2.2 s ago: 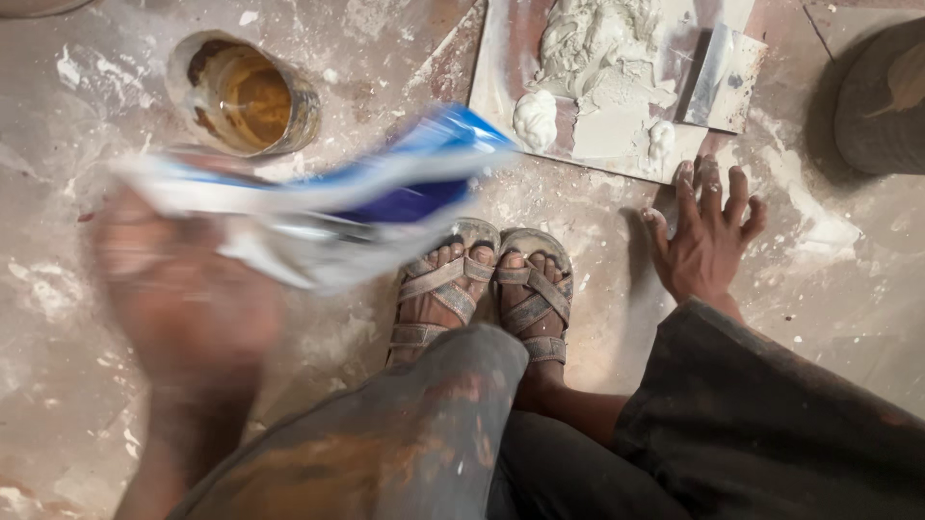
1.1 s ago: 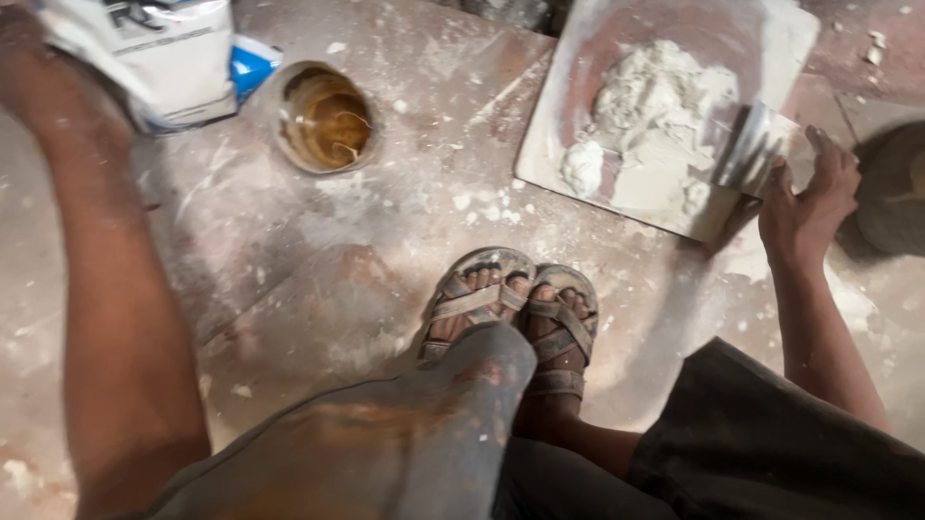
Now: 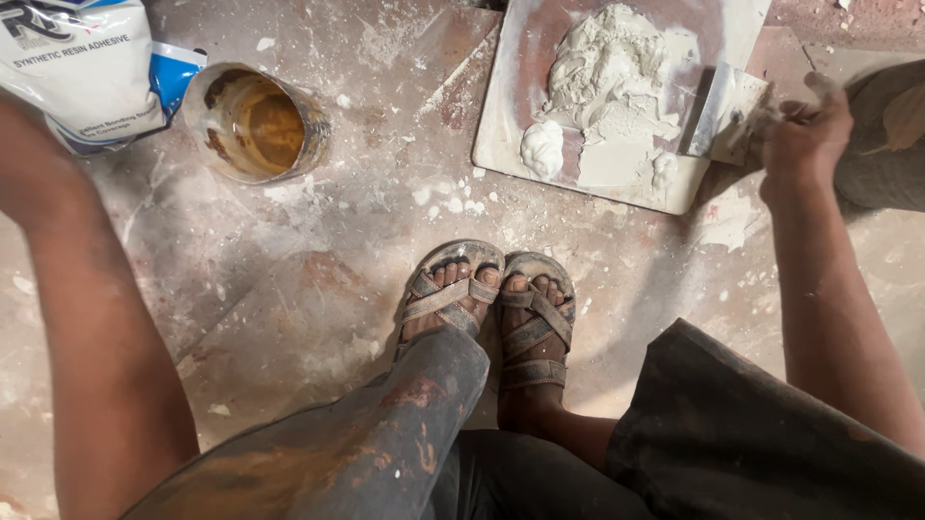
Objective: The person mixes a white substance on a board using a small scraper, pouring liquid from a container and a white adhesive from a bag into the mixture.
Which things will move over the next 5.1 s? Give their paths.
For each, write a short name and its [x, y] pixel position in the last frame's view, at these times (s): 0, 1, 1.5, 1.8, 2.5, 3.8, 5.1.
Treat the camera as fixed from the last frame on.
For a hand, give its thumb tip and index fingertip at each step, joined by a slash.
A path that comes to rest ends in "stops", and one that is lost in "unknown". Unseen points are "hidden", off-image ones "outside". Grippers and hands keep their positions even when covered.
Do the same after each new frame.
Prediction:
small metal scraper: [730, 116] [730, 116] [730, 116] [730, 116] [727, 113] [680, 174] [677, 180]
left hand: [36, 5]/[18, 3] [613, 266]/[605, 243] [629, 273]/[626, 246] [656, 311]/[656, 283] [506, 149]/[504, 120] [508, 147]/[496, 110] [498, 145]/[493, 111]
right hand: [764, 122]/[807, 76] [758, 161]/[778, 128] [755, 176]/[782, 142] [772, 123]/[805, 100] [719, 130]/[736, 135] [676, 188]/[672, 185] [701, 180]/[668, 177]

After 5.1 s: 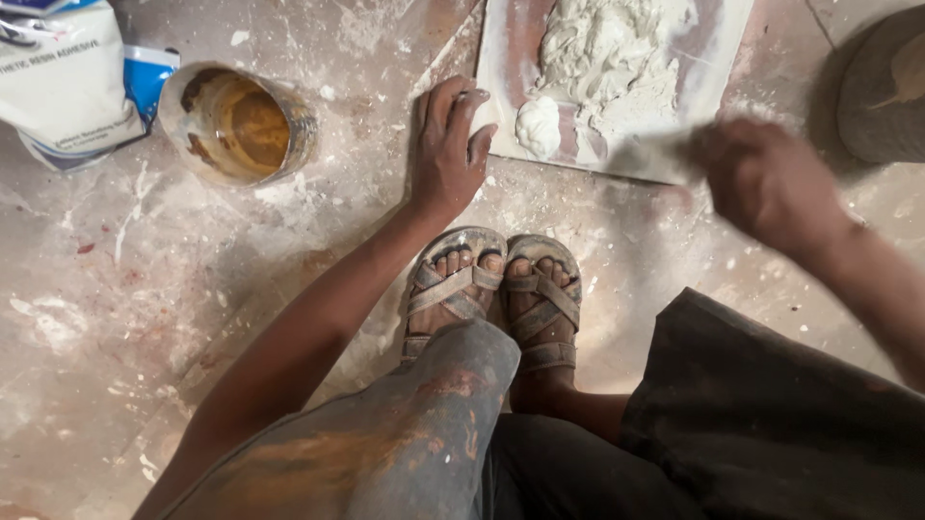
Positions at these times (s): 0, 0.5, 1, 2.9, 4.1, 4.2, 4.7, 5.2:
small metal scraper: [679, 153] [613, 147] [546, 141] [689, 4] [603, 103] [603, 56] [649, 9] [625, 74]
left hand: [491, 127]/[483, 92] [461, 118]/[460, 82] [493, 117]/[469, 77] [495, 122]/[480, 75] stops
right hand: [704, 150]/[669, 149] outside [576, 168]/[575, 161] [699, 0]/[708, 19] [653, 90]/[612, 93] [707, 55]/[664, 37] [706, 13]/[685, 18] [691, 73]/[651, 70]

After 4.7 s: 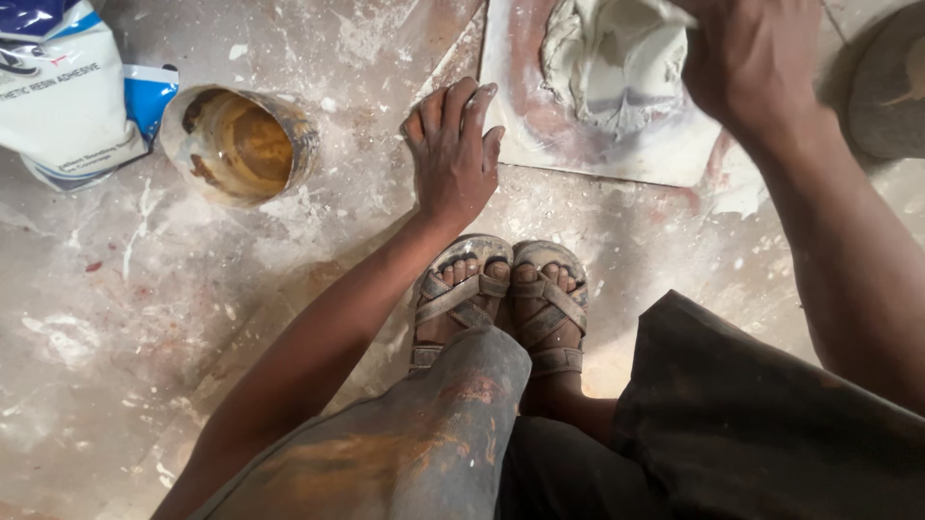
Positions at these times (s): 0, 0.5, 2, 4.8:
small metal scraper: [658, 14] [632, 80] outside [571, 98]
left hand: [499, 133]/[487, 87] [498, 134]/[486, 87] [502, 130]/[490, 85] [475, 127]/[470, 84]
right hand: [716, 18]/[694, 21] [701, 79]/[659, 75] outside [566, 76]/[572, 102]

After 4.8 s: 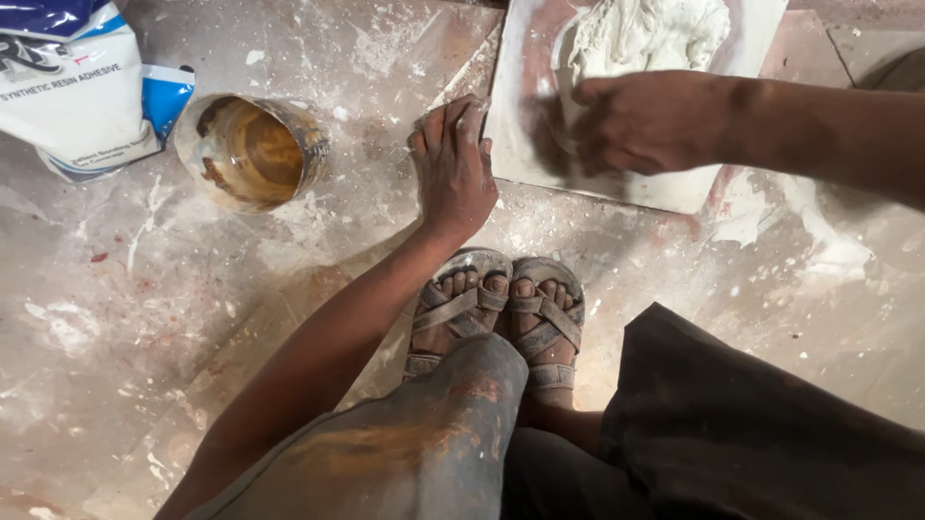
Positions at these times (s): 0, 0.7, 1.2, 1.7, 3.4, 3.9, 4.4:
small metal scraper: [575, 123] [656, 114] [698, 110] [631, 107] [624, 101] [613, 99] hidden

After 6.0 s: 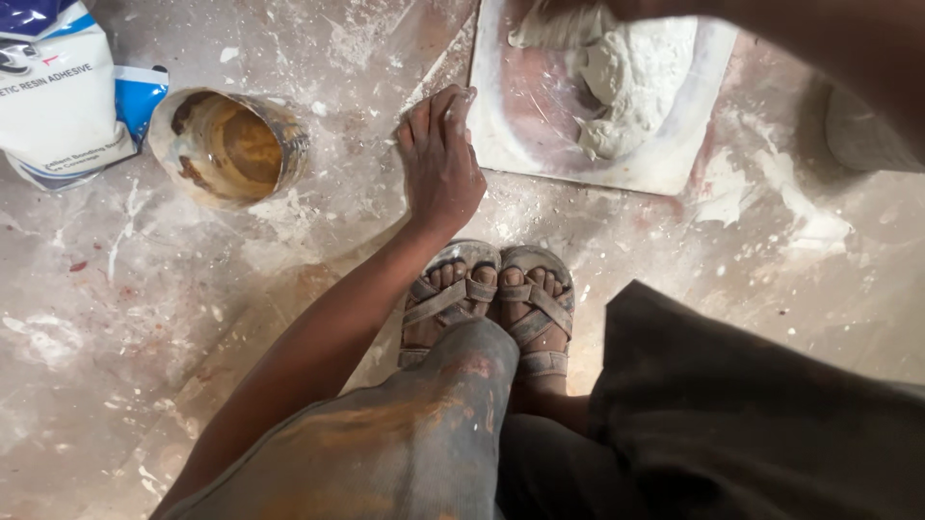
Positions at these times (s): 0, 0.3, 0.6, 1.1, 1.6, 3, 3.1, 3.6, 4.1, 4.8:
small metal scraper: hidden [702, 17] [661, 127] [599, 110] [614, 109] hidden hidden [601, 68] [620, 40] outside

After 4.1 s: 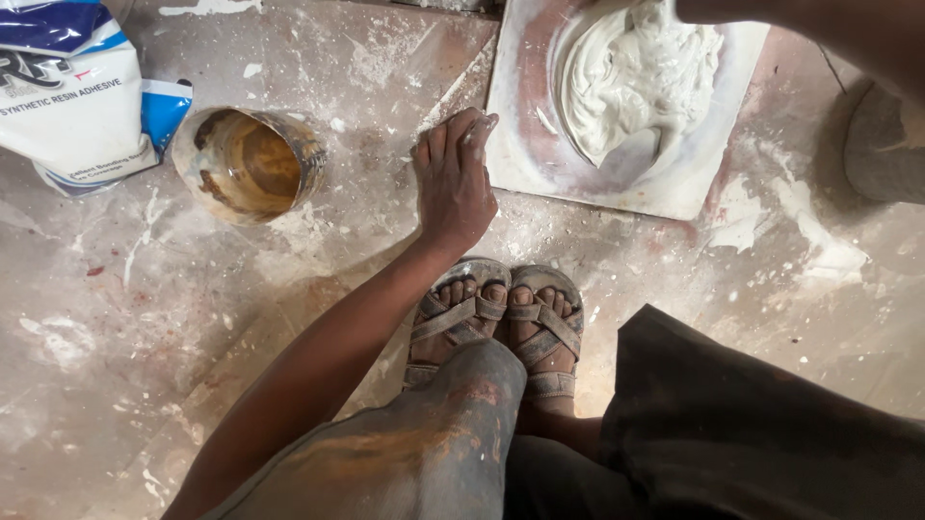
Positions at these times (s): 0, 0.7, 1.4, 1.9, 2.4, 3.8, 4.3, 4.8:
small metal scraper: [635, 68] [663, 28] [620, 132] [612, 113] hidden [731, 71] [734, 48] [628, 218]

